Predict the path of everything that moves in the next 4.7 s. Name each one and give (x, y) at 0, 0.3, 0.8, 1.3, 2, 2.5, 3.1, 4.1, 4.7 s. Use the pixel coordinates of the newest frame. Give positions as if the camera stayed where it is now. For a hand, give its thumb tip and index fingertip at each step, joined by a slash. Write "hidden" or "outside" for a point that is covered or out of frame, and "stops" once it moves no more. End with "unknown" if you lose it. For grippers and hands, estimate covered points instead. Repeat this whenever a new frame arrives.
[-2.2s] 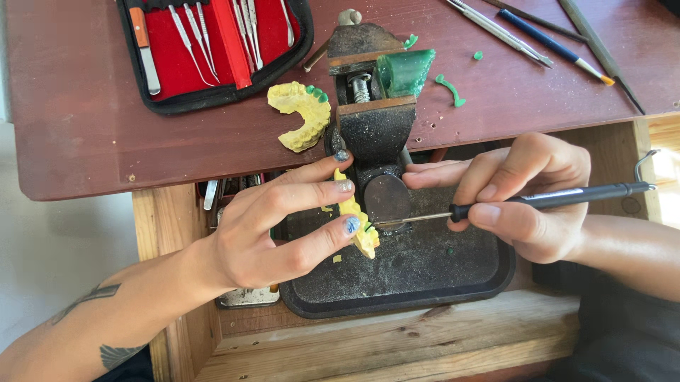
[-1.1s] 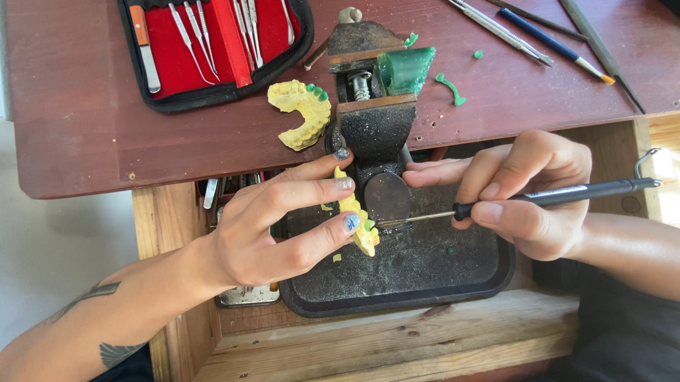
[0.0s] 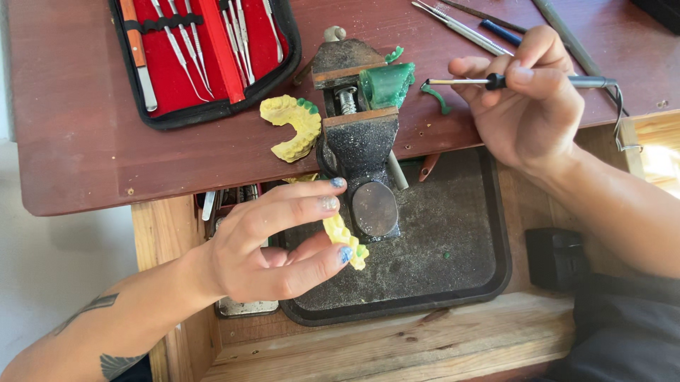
yellow dental cast with green wax: (343, 236) (339, 234) (339, 237) (339, 240) (347, 245) (347, 244) (347, 245) (349, 251) (349, 251)
black electric wax pen: (528, 82) (520, 77) (516, 79) (516, 79) (518, 78) (519, 76) (538, 157) (511, 217) (511, 216)
left hand: (340, 243)/(321, 211) (341, 231)/(344, 243) (342, 249)/(315, 201) (346, 252)/(307, 205) (328, 248)/(319, 207) (332, 243)/(316, 203) (333, 247)/(317, 212) (341, 253)/(318, 231) (341, 255)/(316, 230)
right hand: (512, 76)/(524, 75) (503, 71)/(515, 72) (499, 72)/(512, 75) (498, 72)/(513, 74) (499, 72)/(512, 73) (500, 69)/(512, 70) (520, 170)/(527, 151) (478, 232)/(492, 217) (473, 231)/(489, 216)

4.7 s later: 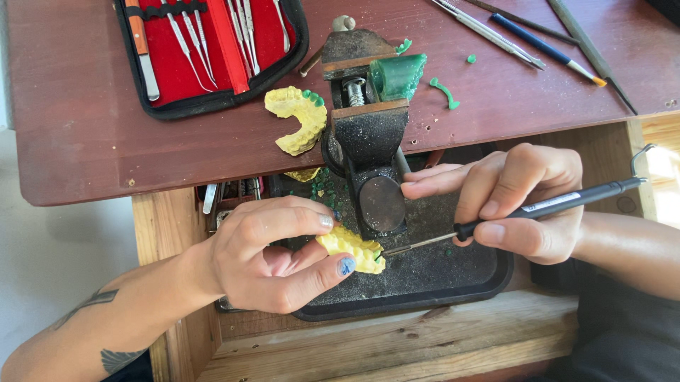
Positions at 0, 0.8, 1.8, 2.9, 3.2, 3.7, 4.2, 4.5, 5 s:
black electric wax pen: (521, 214) (521, 214) (520, 212) (520, 212) (535, 170) (548, 72) stops
left hand: (345, 251)/(321, 226) (345, 251)/(321, 225) (344, 253)/(320, 221) (344, 253)/(320, 221) (342, 242)/(335, 247) (347, 247)/(338, 228) (340, 223)/(361, 244) (349, 246)/(357, 246) (344, 249)/(354, 249)
right hand: (482, 229)/(499, 215) (485, 227)/(502, 215) (483, 225)/(501, 213) (482, 224)/(501, 211) (505, 176)/(516, 168) (528, 70)/(545, 64) stops

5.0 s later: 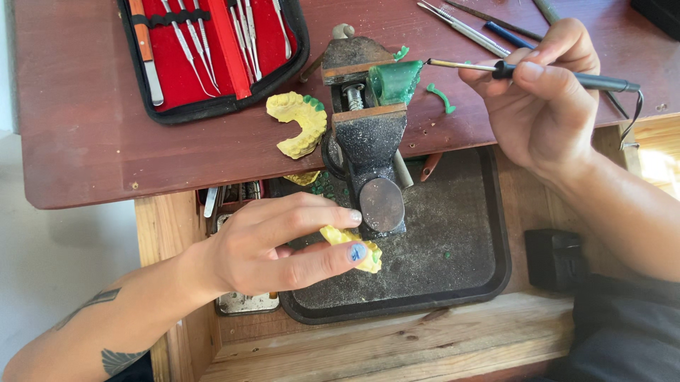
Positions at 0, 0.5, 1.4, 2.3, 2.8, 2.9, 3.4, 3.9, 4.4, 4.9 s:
yellow dental cast with green wax: (353, 243) (358, 252) (359, 251) (354, 253) (355, 264) stops
black electric wax pen: (538, 75) (537, 74) (536, 74) (544, 84) (521, 217) (522, 220) (521, 225) (521, 225) (520, 225) (522, 219)
left hand: (345, 247)/(355, 246) (331, 254)/(349, 245) (342, 250)/(347, 246) (334, 252)/(337, 253) (338, 271)/(335, 274) (339, 274)/(339, 276) (342, 276)/(340, 283) (345, 277)/(341, 261) (347, 276)/(351, 244) (347, 276)/(342, 260)
right hand: (520, 70)/(536, 67) (521, 70)/(537, 66) (519, 69)/(537, 68) (525, 82)/(538, 78) (487, 232)/(499, 219) (488, 234)/(501, 221) (483, 237)/(501, 225) (484, 237)/(500, 227) (483, 238)/(501, 226) (485, 233)/(502, 221)

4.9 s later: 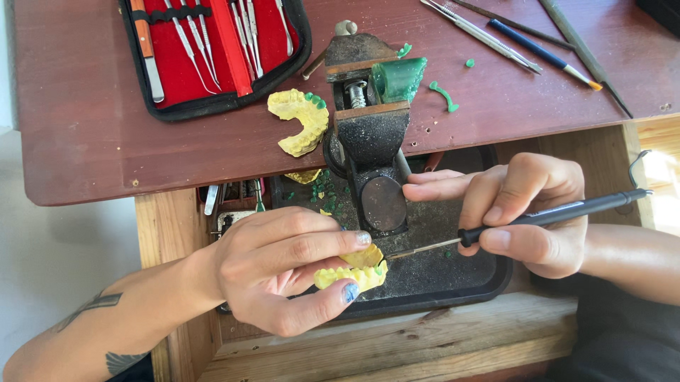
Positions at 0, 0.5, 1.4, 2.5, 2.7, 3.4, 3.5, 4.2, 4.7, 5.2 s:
yellow dental cast with green wax: (358, 270) (358, 269) (358, 268) (354, 254) (354, 252) (353, 253) (353, 252) (354, 252) (354, 252) (354, 236)
black electric wax pen: (526, 222) (523, 225) (526, 224) (521, 219) (518, 220) (517, 222) (517, 221) (517, 223) (521, 220) (545, 91)
left hand: (348, 278)/(343, 261) (346, 277)/(340, 282) (345, 276)/(339, 280) (337, 249)/(348, 223) (336, 249)/(345, 223) (334, 247)/(334, 235) (334, 248)/(333, 240) (335, 247)/(333, 236) (334, 245)/(333, 245) (354, 251)/(343, 222)
right hand: (488, 235)/(505, 223) (484, 236)/(503, 225) (488, 238)/(506, 226) (484, 234)/(500, 219) (483, 235)/(498, 220) (479, 236)/(496, 221) (479, 236)/(498, 220) (479, 234)/(500, 221) (483, 235)/(500, 220) (531, 86)/(542, 86)

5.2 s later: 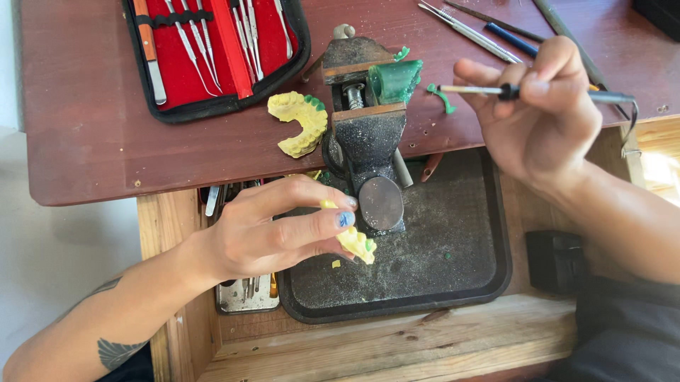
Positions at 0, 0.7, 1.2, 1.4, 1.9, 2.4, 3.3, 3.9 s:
yellow dental cast with green wax: (352, 236) (350, 228) (347, 225) (346, 227) (348, 219) stops
black electric wax pen: (541, 93) (523, 79) (522, 78) (523, 79) (522, 78) (522, 78) (523, 76) (518, 179)
left hand: (352, 251)/(341, 221) (355, 250)/(350, 214) (354, 251)/(347, 204) (350, 251)/(337, 208) (353, 250)/(347, 192) (355, 246)/(349, 200) (353, 246)/(348, 192) (355, 254)/(342, 196)
right hand: (527, 88)/(538, 89) (507, 75)/(521, 75) (506, 76)/(520, 75) (508, 74)/(521, 77) (508, 71)/(519, 75) (507, 71)/(520, 72) (509, 71)/(521, 72) (493, 188)/(507, 175)

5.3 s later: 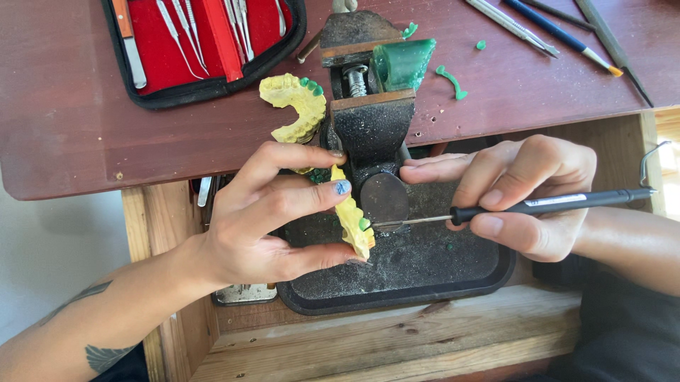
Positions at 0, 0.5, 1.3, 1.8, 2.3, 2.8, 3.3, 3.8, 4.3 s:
black electric wax pen: (518, 207) (520, 206) (519, 209) (518, 208) (520, 205) (519, 202) (542, 160) (542, 75) (540, 74)
left hand: (357, 255)/(341, 189) (356, 255)/(339, 190) (355, 254)/(339, 190) (356, 255)/(340, 191) (357, 255)/(341, 189) (357, 254)/(341, 190) (357, 251)/(343, 190) (356, 248)/(346, 195) (355, 247)/(352, 201)
right hand: (482, 219)/(502, 203) (485, 219)/(503, 203) (484, 221)/(502, 207) (483, 220)/(501, 205) (489, 216)/(505, 201) (486, 212)/(504, 199) (520, 166)/(531, 155) (525, 71)/(536, 68) (523, 71)/(535, 67)

